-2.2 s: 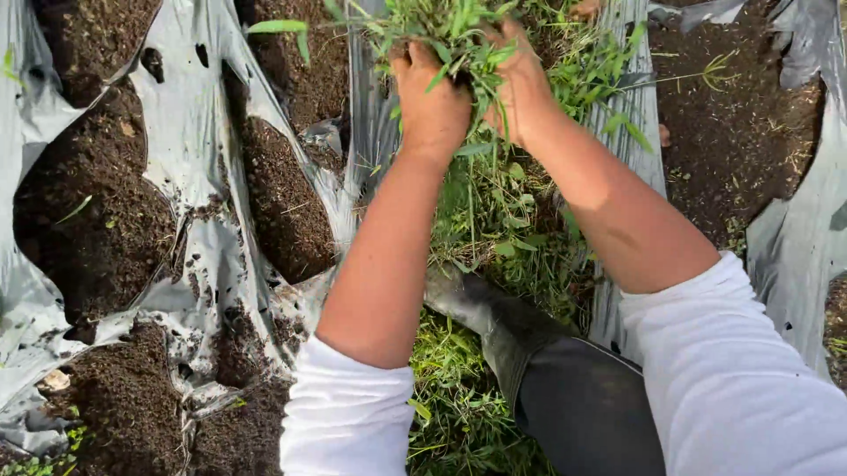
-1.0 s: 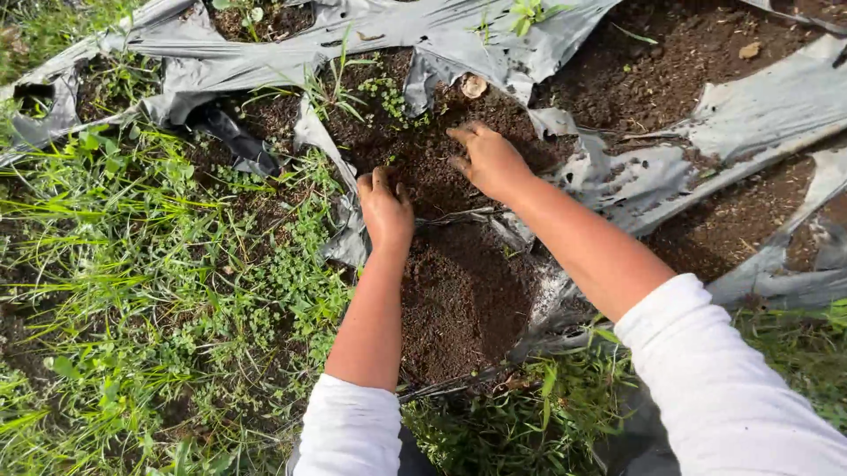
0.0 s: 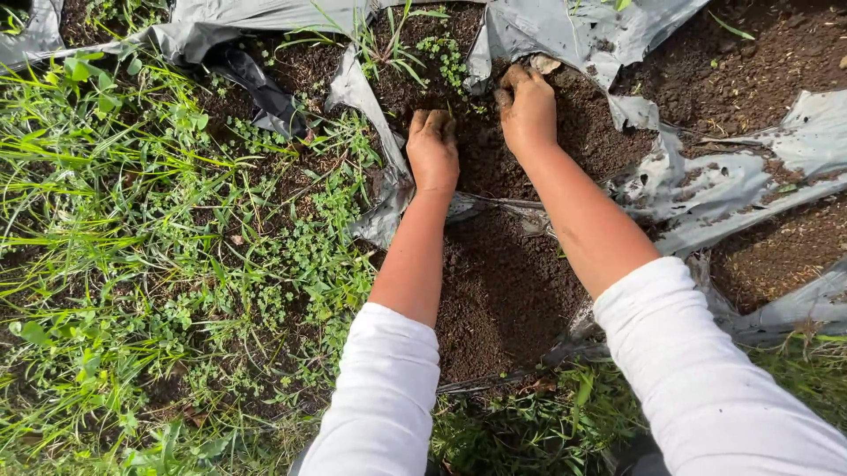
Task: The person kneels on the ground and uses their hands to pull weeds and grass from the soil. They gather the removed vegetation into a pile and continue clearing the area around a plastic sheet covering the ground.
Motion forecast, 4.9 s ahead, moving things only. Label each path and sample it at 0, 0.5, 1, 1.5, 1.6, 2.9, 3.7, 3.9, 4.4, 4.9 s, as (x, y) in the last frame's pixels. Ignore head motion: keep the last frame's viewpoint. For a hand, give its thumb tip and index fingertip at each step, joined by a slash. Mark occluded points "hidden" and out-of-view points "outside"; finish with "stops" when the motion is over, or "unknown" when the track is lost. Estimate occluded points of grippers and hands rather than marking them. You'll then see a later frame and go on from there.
left hand: (448, 122)/(448, 119) (442, 129)/(435, 114) (448, 112)/(447, 105) (448, 151)/(447, 138) (440, 139)/(440, 116) (410, 62)/(422, 31) (447, 106)/(448, 90) (443, 103)/(444, 82) (383, 108)/(373, 95) (376, 113)/(373, 103)
right hand: (507, 86)/(502, 91) (472, 109)/(473, 92) (495, 122)/(487, 107) (473, 128)/(468, 119) (472, 130)/(468, 119) (478, 70)/(490, 85) (477, 46)/(469, 26) (468, 61)/(450, 58) (456, 172)/(432, 143) (397, 130)/(402, 132)

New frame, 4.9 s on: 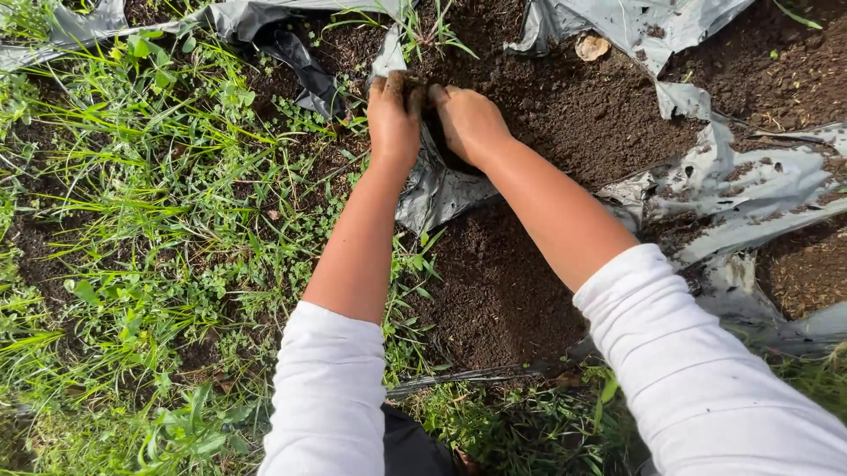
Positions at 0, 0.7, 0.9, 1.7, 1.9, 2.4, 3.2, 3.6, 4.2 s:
small bunch of leafy weeds: hidden hidden hidden hidden hidden hidden (488, 106) (469, 116) (402, 142)
left hand: (414, 89)/(412, 79) (442, 58)/(439, 30) (464, 108)/(464, 89) (378, 129)/(373, 111) (402, 126)/(387, 90) (409, 106)/(413, 91) (410, 130)/(403, 106) (384, 151)/(398, 126) (349, 161)/(355, 119)
right hand: (435, 107)/(439, 111) (536, 67)/(531, 45) (472, 56)/(490, 20) (451, 88)/(405, 63) (485, 103)/(445, 79) (469, 104)/(434, 66) (497, 113)/(482, 80) (478, 121)/(461, 91) (404, 141)/(400, 129)

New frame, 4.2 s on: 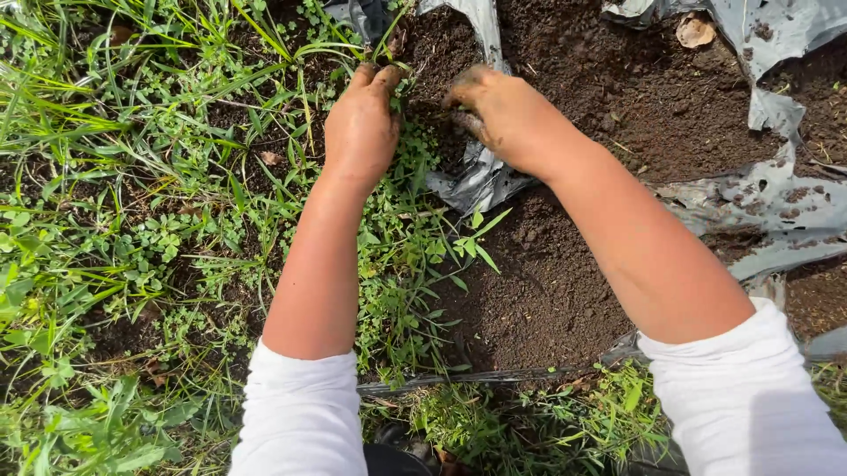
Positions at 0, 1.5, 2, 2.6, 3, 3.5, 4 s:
small bunch of leafy weeds: (461, 112) (439, 155) (424, 158) (495, 125) (469, 180) (515, 245) (566, 234)
left hand: (379, 122)/(396, 69) (377, 148)/(399, 109) (393, 156)/(399, 107) (398, 153)/(399, 102) (393, 149)/(384, 103) (428, 208)/(434, 171) (479, 279)/(491, 253)
right hand: (467, 112)/(459, 95) (466, 181)/(438, 141) (441, 187)/(421, 139) (510, 151)/(524, 103) (507, 199)/(464, 156) (534, 258)/(526, 233) (582, 242)/(585, 206)

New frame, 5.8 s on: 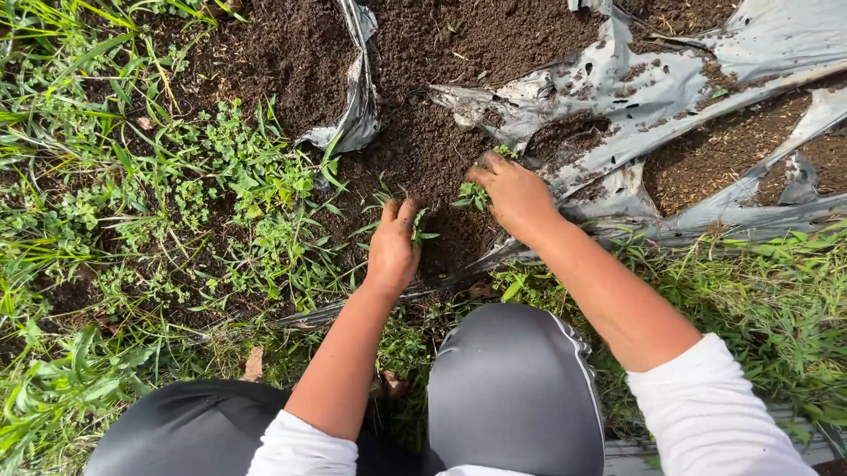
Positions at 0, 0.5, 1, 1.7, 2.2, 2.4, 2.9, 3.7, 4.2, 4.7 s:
small bunch of leafy weeds: (474, 196) (465, 187) (445, 187) (436, 183) (541, 185) (665, 254) (665, 318) stops
left hand: (412, 245)/(417, 206) (418, 226)/(426, 186) (417, 215)/(423, 174) (436, 209)/(423, 172) (554, 205)/(566, 159) (680, 277)/(707, 249) (663, 320)/(660, 315) (478, 177)/(482, 168) (510, 203)/(518, 185) (565, 220)/(573, 215)
right hand: (496, 200)/(476, 178) (488, 205)/(474, 194) (481, 193)/(473, 182) (477, 199)/(472, 183) (558, 228)/(606, 187) (660, 307)/(733, 276) (714, 397)/(723, 389) (582, 215)/(578, 211) (602, 265)/(626, 251) (583, 260)/(595, 252)

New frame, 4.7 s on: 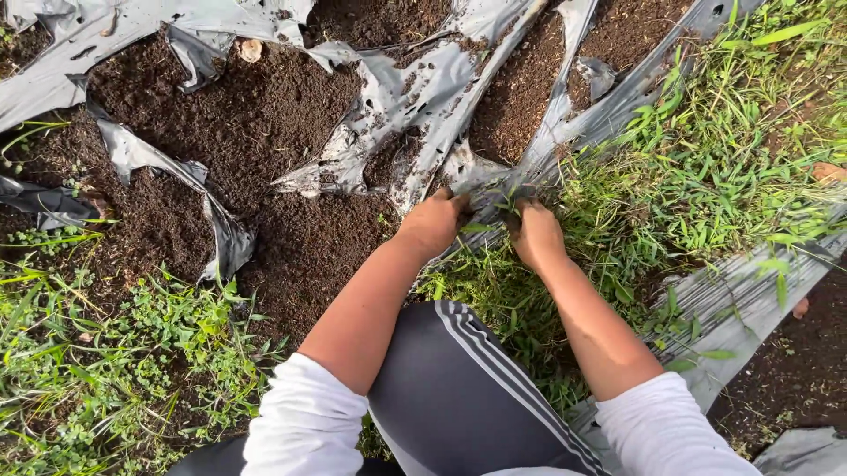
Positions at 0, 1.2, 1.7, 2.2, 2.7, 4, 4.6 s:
thin grass sprig: (511, 205) (366, 259) (339, 240) (335, 325) hidden hidden hidden
left hand: (452, 218)/(461, 209) (351, 274)/(352, 256) (302, 282)/(310, 266) (322, 356)/(332, 348) (233, 383)/(233, 370) (240, 372)/(234, 347) (244, 370)/(255, 331)
right hand: (509, 234)/(517, 220) (372, 247)/(363, 231) (360, 238)/(346, 231) (354, 362)/(346, 347) (290, 354)/(284, 330) (326, 325)/(313, 304) (300, 331)/(289, 326)

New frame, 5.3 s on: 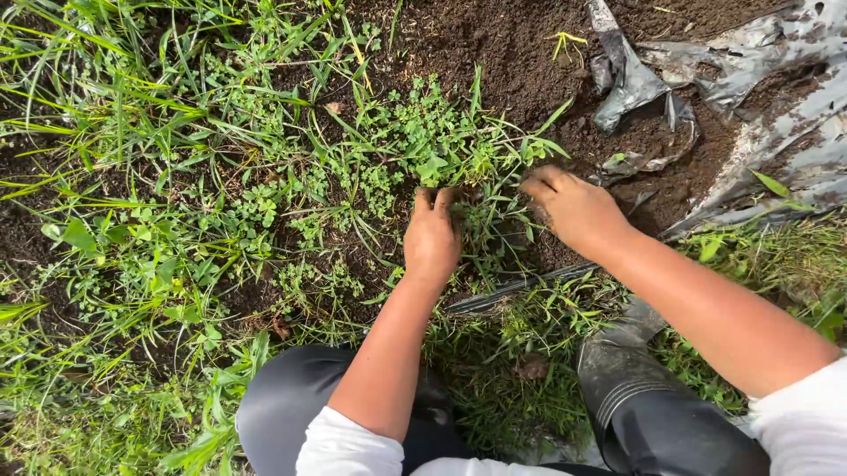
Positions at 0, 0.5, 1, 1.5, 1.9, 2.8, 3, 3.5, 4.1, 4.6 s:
bunch of long-stemmed weeds: (500, 218) (477, 228) (577, 205) (528, 220) (508, 231) (551, 233) (508, 268) (480, 268) (480, 263) (480, 255)
left hand: (451, 221)/(448, 198) (421, 227)/(424, 200) (446, 233)/(457, 208) (456, 225)/(461, 209) (435, 234)/(428, 207) (439, 257)/(442, 230) (425, 247)/(425, 227) (423, 250)/(434, 227) (435, 249)/(428, 220) (433, 273)/(440, 248)
right hand: (547, 201)/(528, 192) (477, 212)/(472, 205) (584, 209)/(570, 203) (540, 197)/(525, 197) (508, 197)/(490, 191) (559, 212)/(530, 194) (497, 243)/(486, 238) (507, 254)/(490, 250) (494, 253)/(484, 259) (498, 240)/(481, 241)

